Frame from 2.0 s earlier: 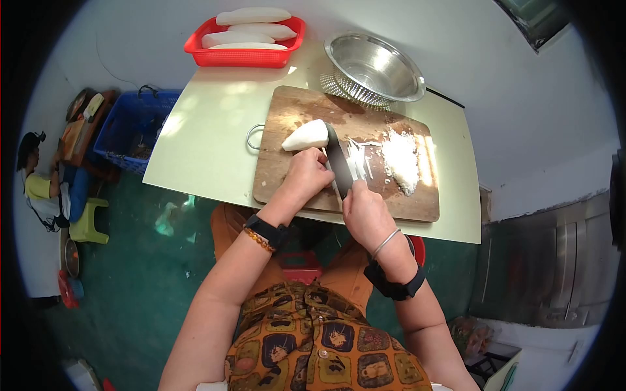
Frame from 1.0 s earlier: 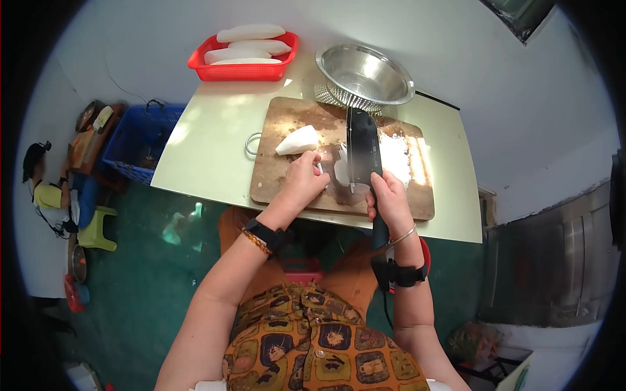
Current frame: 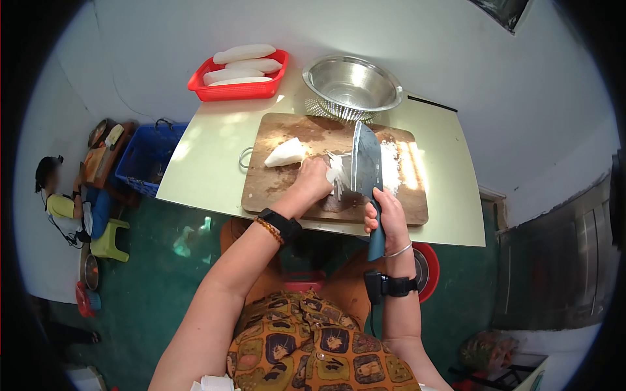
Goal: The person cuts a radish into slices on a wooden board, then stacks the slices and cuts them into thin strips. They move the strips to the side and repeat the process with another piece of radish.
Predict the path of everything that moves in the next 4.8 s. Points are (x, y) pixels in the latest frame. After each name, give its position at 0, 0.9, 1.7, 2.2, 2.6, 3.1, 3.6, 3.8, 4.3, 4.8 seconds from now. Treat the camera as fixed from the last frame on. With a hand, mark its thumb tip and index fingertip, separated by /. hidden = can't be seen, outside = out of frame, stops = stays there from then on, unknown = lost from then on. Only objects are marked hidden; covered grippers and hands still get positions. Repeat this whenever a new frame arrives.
cleaver with blue-green handle: (368, 174) (373, 174) (376, 172) (367, 167) (370, 167) (364, 170) (365, 171) (370, 171) (383, 172) (392, 173)
bunch of thin radish strips: (336, 173) (343, 170) (341, 169) (350, 169) (337, 174) (337, 174) (337, 174) (337, 170) (337, 162) (360, 161)
left hand: (331, 185)/(327, 177) (340, 185)/(329, 164) (337, 179)/(328, 158) (341, 185)/(332, 162) (331, 160)/(326, 139) (290, 178)/(298, 157) (325, 193)/(314, 174) (343, 188)/(325, 165) (343, 180)/(336, 165) (356, 157)/(359, 146)
right hand: (376, 188)/(375, 194) (376, 190)/(371, 195) (382, 190)/(380, 197) (379, 186)/(378, 191) (377, 185)/(376, 191) (373, 186)/(369, 190) (375, 187)/(372, 191) (380, 188)/(377, 192) (392, 190)/(389, 195) (397, 192)/(396, 197)

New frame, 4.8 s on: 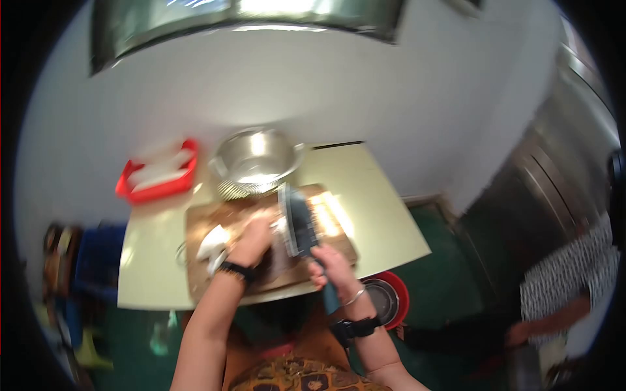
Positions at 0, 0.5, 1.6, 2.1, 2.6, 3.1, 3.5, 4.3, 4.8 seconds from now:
cleaver with blue-green handle: (303, 233) (306, 238) (280, 238) (280, 231) (295, 229) (302, 234) (299, 233) (302, 230) (298, 234)
bunch of thin radish strips: (277, 230) hidden hidden (253, 249) (253, 249) (253, 242) (261, 245) (266, 236) (269, 249)
left hand: (274, 227)/(274, 215) (290, 223)/(288, 224) (272, 219)/(271, 220) (256, 208)/(259, 207) (246, 231)/(249, 222) (276, 251)/(255, 234) (271, 253)/(269, 236) (277, 244)/(271, 235) (263, 230)/(260, 220)
right hand: (314, 248)/(315, 253) (315, 249)/(309, 254) (292, 252)/(288, 257) (293, 249)/(290, 256) (308, 245)/(308, 250) (316, 249)/(312, 254) (313, 248)/(310, 252) (315, 246)/(313, 250) (305, 244)/(304, 250)

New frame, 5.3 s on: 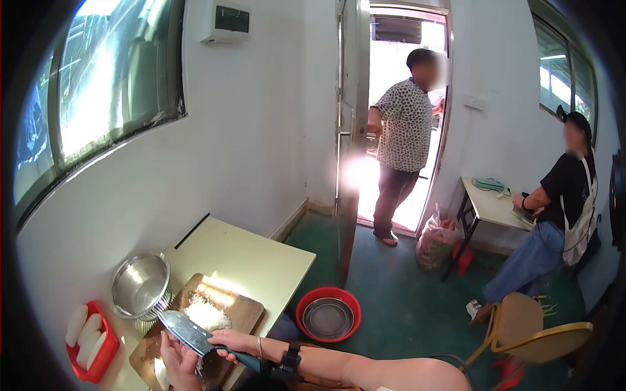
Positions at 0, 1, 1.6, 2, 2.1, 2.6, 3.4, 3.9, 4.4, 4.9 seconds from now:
cleaver with blue-green handle: (194, 338) (193, 327) (204, 318) (206, 335) (206, 338) (203, 344) (193, 339) stops
bunch of thin radish strips: (199, 365) (197, 355) (190, 346) (191, 352) (191, 350) (191, 351) (188, 352) stops
left hand: (161, 330)/(177, 322) (180, 345)/(184, 348) (196, 341)/(189, 340) (204, 356)/(181, 348) (204, 355)/(184, 348) (203, 351)/(189, 346) stops
right hand: (208, 339)/(212, 345) (204, 331)/(205, 338) (215, 321)/(216, 325) (222, 338)/(228, 339) (223, 341)/(227, 340) (220, 346)/(226, 344) (216, 347)/(203, 335) (216, 347)/(203, 336) (210, 346)/(197, 335) (208, 344)/(198, 335)

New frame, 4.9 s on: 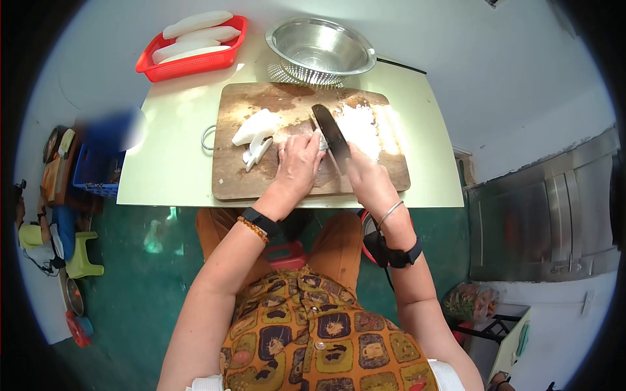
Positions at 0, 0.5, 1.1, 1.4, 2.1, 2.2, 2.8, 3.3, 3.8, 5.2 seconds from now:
cleaver with blue-green handle: (335, 140) (328, 136) (325, 133) (330, 125) (327, 128) (328, 126) (326, 129) (321, 124) (318, 128) (320, 135)
right hand: (351, 163)/(350, 144) (345, 163)/(343, 142) (343, 157)/(341, 137) (343, 152)/(342, 132) (342, 151)/(342, 130) (341, 150)/(341, 129) (341, 150)/(340, 131) (336, 148)/(336, 127) (335, 152)/(335, 132) (321, 161)/(336, 142)

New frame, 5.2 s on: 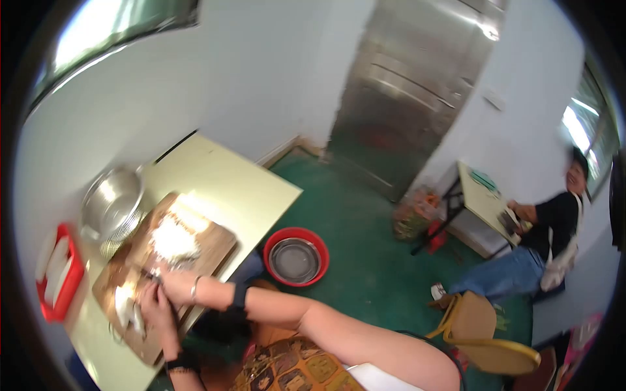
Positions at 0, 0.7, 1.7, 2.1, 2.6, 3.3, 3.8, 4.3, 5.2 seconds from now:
cleaver with blue-green handle: (149, 275) (143, 269) (142, 277) (138, 274) (132, 266) (139, 270) (141, 262) (145, 270) (142, 272)
right hand: (165, 289)/(162, 267) (165, 280)/(157, 265) (163, 281)/(153, 268) (161, 281)/(149, 267) (158, 280)/(145, 264) (163, 279)/(152, 264) stops

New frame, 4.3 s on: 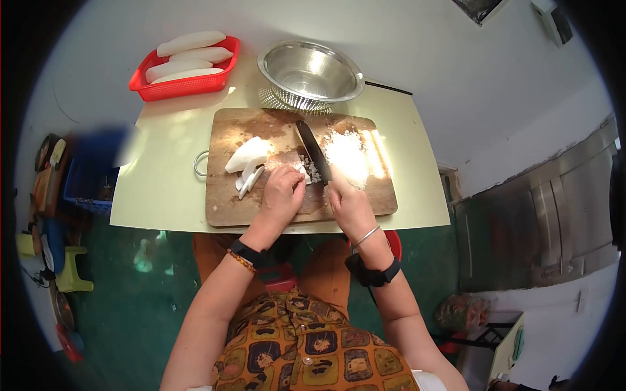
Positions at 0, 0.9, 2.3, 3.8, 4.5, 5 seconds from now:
cleaver with blue-green handle: (317, 157) (314, 157) (307, 162) (307, 165) (307, 160) (307, 168)
right hand: (333, 185)/(334, 164) (330, 184)/(332, 162) (325, 192)/(324, 170) (327, 198)/(327, 169) (326, 196)/(328, 168) (326, 199)/(327, 175)

